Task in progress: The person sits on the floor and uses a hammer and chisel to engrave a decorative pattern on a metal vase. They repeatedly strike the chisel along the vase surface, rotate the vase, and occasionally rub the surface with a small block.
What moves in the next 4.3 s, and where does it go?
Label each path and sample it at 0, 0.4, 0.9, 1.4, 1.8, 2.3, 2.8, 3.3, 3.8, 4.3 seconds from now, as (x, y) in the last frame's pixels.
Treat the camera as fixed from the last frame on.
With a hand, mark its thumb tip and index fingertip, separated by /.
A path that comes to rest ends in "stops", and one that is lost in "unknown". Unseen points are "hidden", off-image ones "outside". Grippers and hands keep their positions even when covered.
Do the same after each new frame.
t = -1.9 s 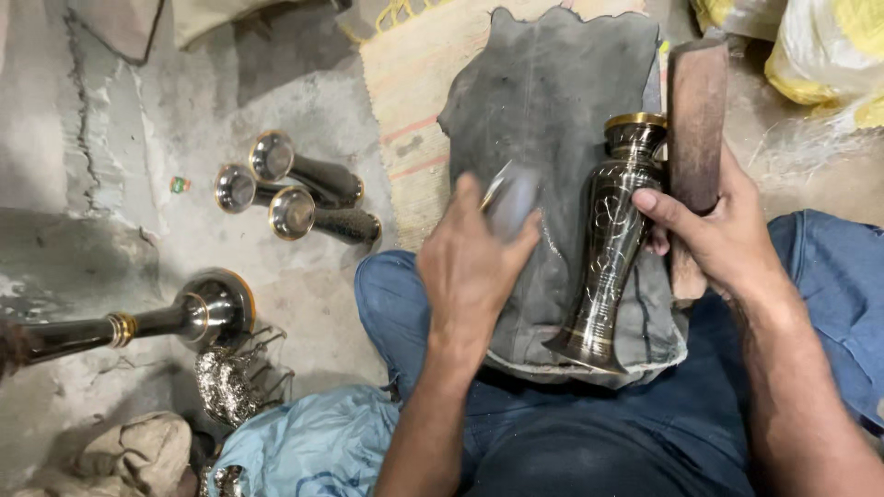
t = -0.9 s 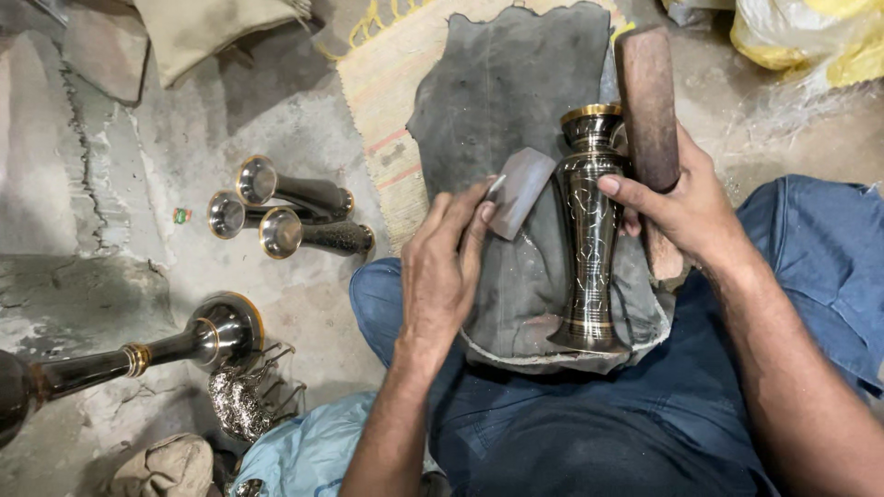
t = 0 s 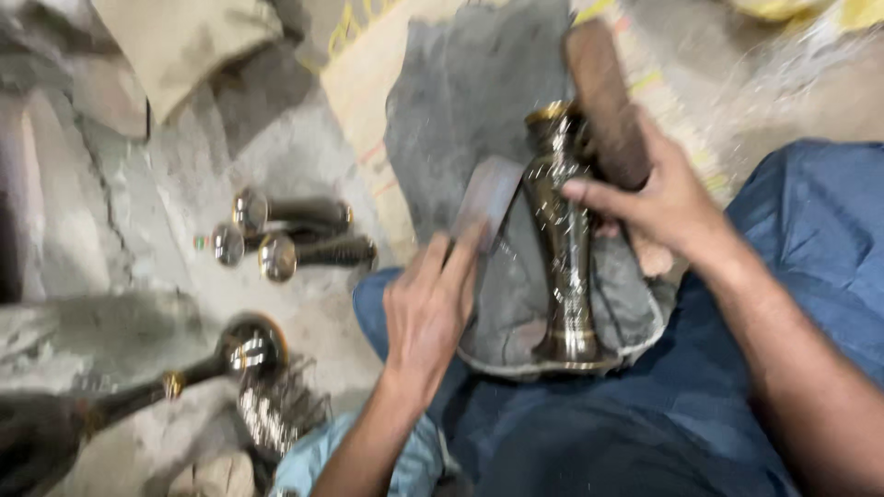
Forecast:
engraved dark metal vase with gold rim: (566, 237) (573, 235) (573, 233) (573, 237) (575, 232) (575, 234) (576, 230) (576, 234) (573, 208) (563, 206)
wooden mallet stick: (616, 138) (623, 135) (627, 134) (624, 137) (627, 136) (626, 136) (630, 135) (629, 136) (629, 118) (612, 109)
small grey sharpening block: (486, 202) (487, 198) (493, 192) (490, 196) (496, 192) (494, 195) (499, 191) (493, 195) (497, 175) (485, 171)
left hand: (469, 258)/(482, 216) (486, 249)/(496, 213) (472, 238)/(483, 194) (478, 233)/(483, 191) (483, 226)/(488, 185) (484, 230)/(488, 188) (482, 228)/(488, 183) (488, 219)/(489, 183) (474, 199)/(472, 179) (481, 195)/(481, 178)
right hand: (572, 190)/(607, 108) (577, 193)/(598, 105) (579, 188)/(603, 105) (578, 190)/(598, 109) (577, 190)/(598, 105) (579, 187)/(600, 103) (580, 186)/(599, 120) (582, 182)/(605, 97) (575, 153)/(594, 72) (562, 146)/(580, 71)

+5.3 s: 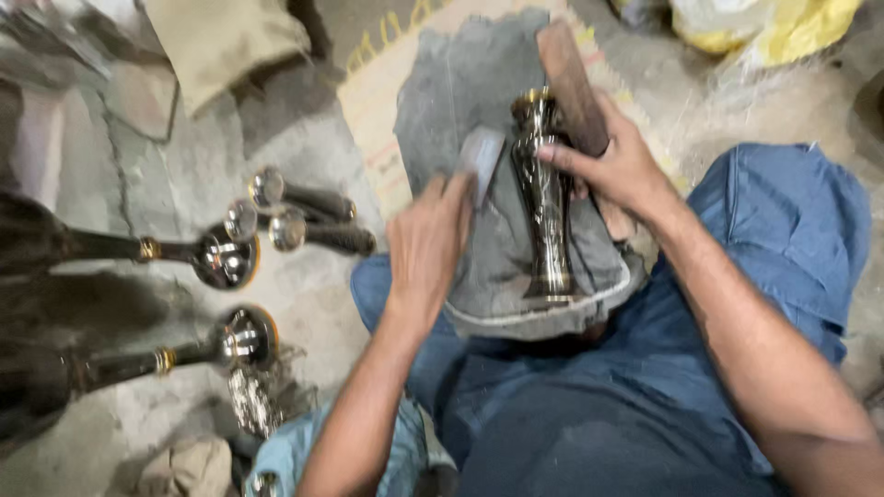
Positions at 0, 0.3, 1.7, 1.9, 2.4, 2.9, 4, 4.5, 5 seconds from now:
engraved dark metal vase with gold rim: (544, 200) (545, 194) (498, 217) (489, 206) stops
wooden mallet stick: (584, 124) (589, 121) (529, 153) (519, 141) (516, 148) (595, 111) hidden (446, 125) (487, 104)
small dark metal chisel: hidden hidden (405, 261) (410, 239) (424, 209) (457, 175) (461, 185) (457, 198) (456, 187)
small grey sharpening block: (478, 166) (487, 157) (424, 224) hidden hidden hidden hidden hidden hidden
left hand: (467, 188)/(467, 174) (491, 129)/(478, 110) (415, 256)/(410, 241) (423, 238)/(417, 225) (439, 209)/(430, 196) (476, 185)/(454, 156) (475, 189)/(451, 172) (478, 195)/(453, 189) (481, 190)/(455, 183)
right hand: (542, 154)/(560, 97) (549, 152)/(567, 95) (503, 214)/(516, 118) (485, 201)/(512, 105) (499, 186)/(518, 125) (591, 160)/(584, 90) unknown

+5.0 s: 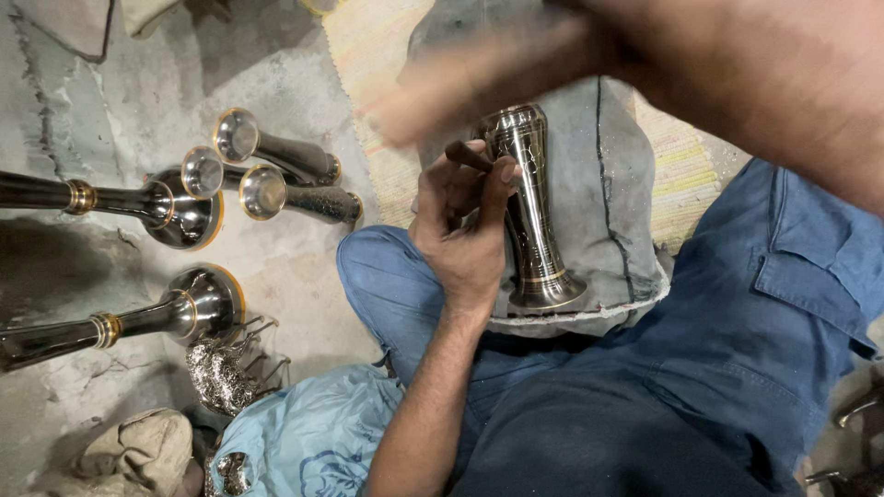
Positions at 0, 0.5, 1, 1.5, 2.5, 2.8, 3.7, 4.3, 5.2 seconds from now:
wooden mallet stick: (532, 62) (611, 64) (690, 102) (688, 150) (542, 106) (531, 124) (571, 105) (668, 87) (657, 109)
small dark metal chisel: (478, 162) (497, 149) (568, 139) (575, 168) hidden hidden hidden (558, 129) (500, 154)
left hand: (508, 167)/(477, 156) (537, 168)/(521, 127) (563, 175)/(564, 120) (564, 195)/(578, 155) (502, 182)/(474, 170) (498, 189)/(468, 187) (519, 181)/(487, 154) (563, 164)/(550, 114) (531, 152)/(522, 100)
right hand: (584, 46)/(593, 12) (638, 58)/(635, 9) (679, 129)/(716, 105) (684, 151)/(710, 132) (600, 63)/(589, 28) (595, 63)/(587, 39) (642, 84)/(636, 43) (671, 122)/(699, 82) (610, 157)/(652, 104)

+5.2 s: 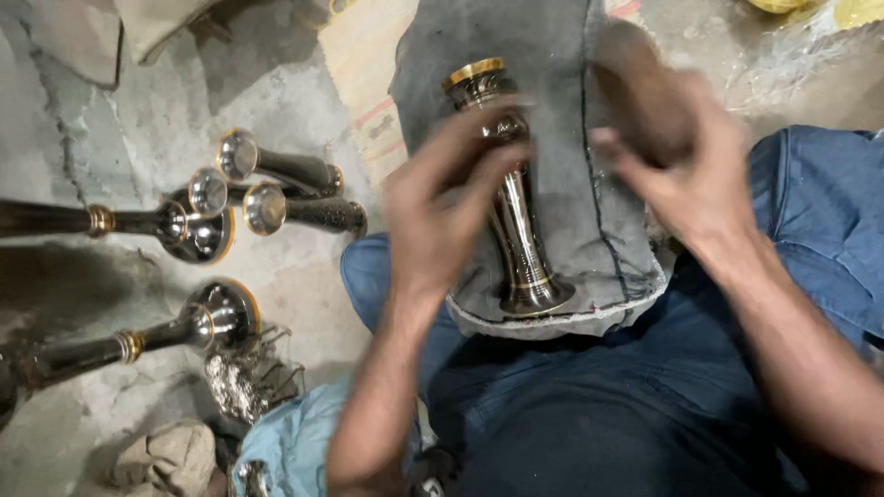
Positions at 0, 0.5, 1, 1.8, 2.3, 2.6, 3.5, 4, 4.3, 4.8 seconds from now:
wooden mallet stick: (649, 104) (507, 119) (487, 50) (493, 119) (498, 110) (567, 79) (699, 128) (694, 181) (754, 172) (554, 98)
small dark metal chisel: (490, 159) (463, 172) (471, 177) (473, 181) (475, 184) (497, 177) (578, 151) (590, 184) (599, 194) (420, 177)
left hand: (517, 158)/(505, 107) (481, 178)/(457, 156) (495, 183)/(476, 161) (502, 183)/(477, 196) (505, 187)/(474, 177) (517, 175)/(491, 155) (570, 181)/(577, 129) (578, 207)/(610, 165) (567, 202)/(604, 173) (439, 177)/(424, 150)
right hand: (604, 155)/(644, 99) (480, 163)/(478, 46) (546, 53)/outside (557, 68)/(536, 42) (578, 72)/(545, 29) (624, 67)/(608, 23) (672, 143)/(707, 137) (676, 161)/(708, 161) (703, 158)/(728, 158) (528, 157)/(549, 48)

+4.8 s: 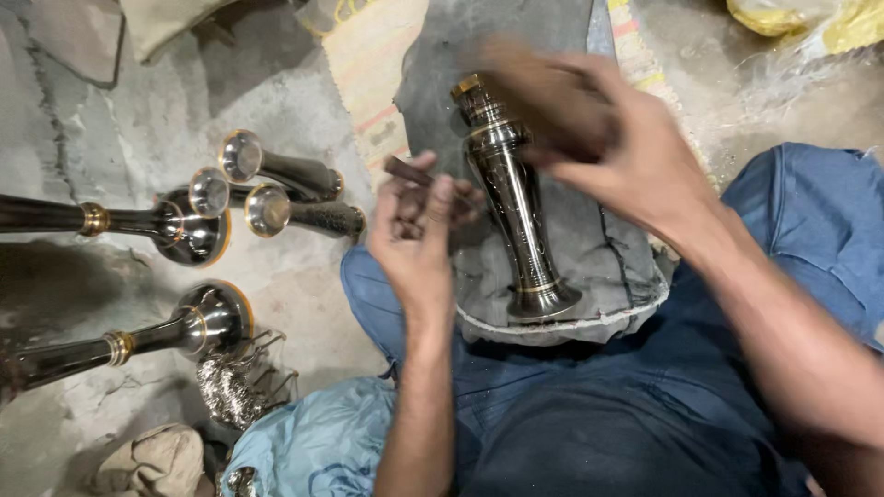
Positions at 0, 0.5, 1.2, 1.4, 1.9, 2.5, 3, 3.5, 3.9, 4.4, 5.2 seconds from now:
wooden mallet stick: (559, 108) (524, 74) (523, 104) (545, 92) (667, 94) (709, 194) (694, 238) (715, 179) (708, 178) (751, 198) (655, 110)
small dark metal chisel: (425, 181) (480, 166) (476, 174) (496, 166) (549, 143) (589, 188) (595, 239) (557, 158) (578, 182) (593, 211) (526, 152)
left hand: (445, 181)/(430, 155) (503, 179)/(476, 148) (504, 180)/(473, 163) (516, 176)/(487, 153) (552, 184)/(544, 131) (573, 211)/(602, 165) (528, 228)/(592, 213) (547, 190)/(557, 135) (558, 204)/(588, 158) (562, 223)/(595, 195) (530, 183)/(531, 144)
right hand: (533, 164)/(556, 59) (509, 129)/(526, 42) (581, 58)/(580, 35) (623, 81)/(626, 22) (679, 130)/(706, 89) (676, 158)/(710, 159) (697, 168)/(727, 168) (689, 168)/(710, 155) (688, 169)/(717, 163) (704, 161)/(773, 148) (674, 133)/(702, 120)

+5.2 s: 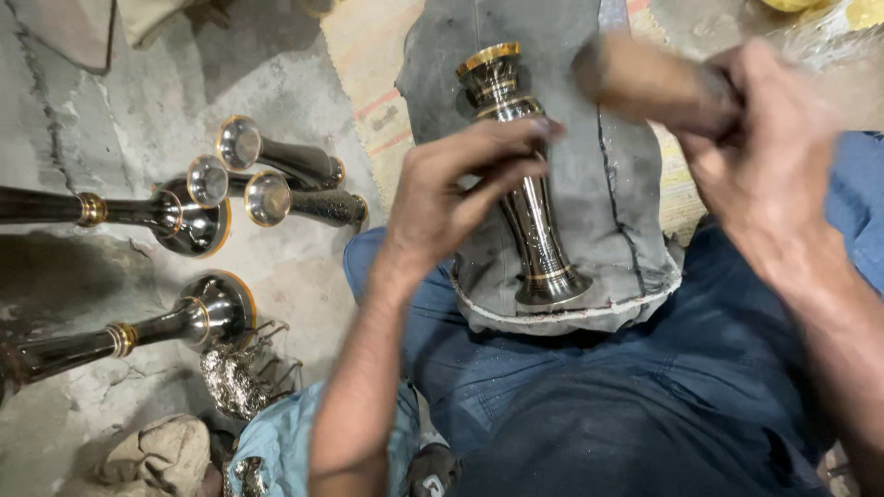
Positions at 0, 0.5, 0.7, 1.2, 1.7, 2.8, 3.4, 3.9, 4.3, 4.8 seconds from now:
wooden mallet stick: (670, 90) outside (554, 51) (616, 6) (678, 22) (712, 172) (737, 128) (774, 129) (733, 93) (589, 39)
small dark metal chisel: (536, 135) (484, 146) (482, 144) (523, 129) (520, 121) (601, 164) (590, 138) (597, 162) (573, 145) (482, 128)
left hand: (540, 168)/(542, 126) (510, 159)/(475, 131) (512, 160)/(480, 143) (531, 157)/(510, 113) (524, 156)/(507, 107) (582, 191)/(611, 151) (572, 173)/(591, 117) (572, 185)/(600, 141) (553, 177)/(566, 126) (513, 149)/(480, 120)
right hand: (689, 114)/(721, 100) (637, 27)/(666, 0) (633, 29)/outside (657, 64)/(676, 8) (675, 73)/(701, 23) (685, 169)/(722, 161) (701, 148)/(739, 134) (721, 166)/(735, 155) (703, 121)/(730, 119) (662, 57)/outside

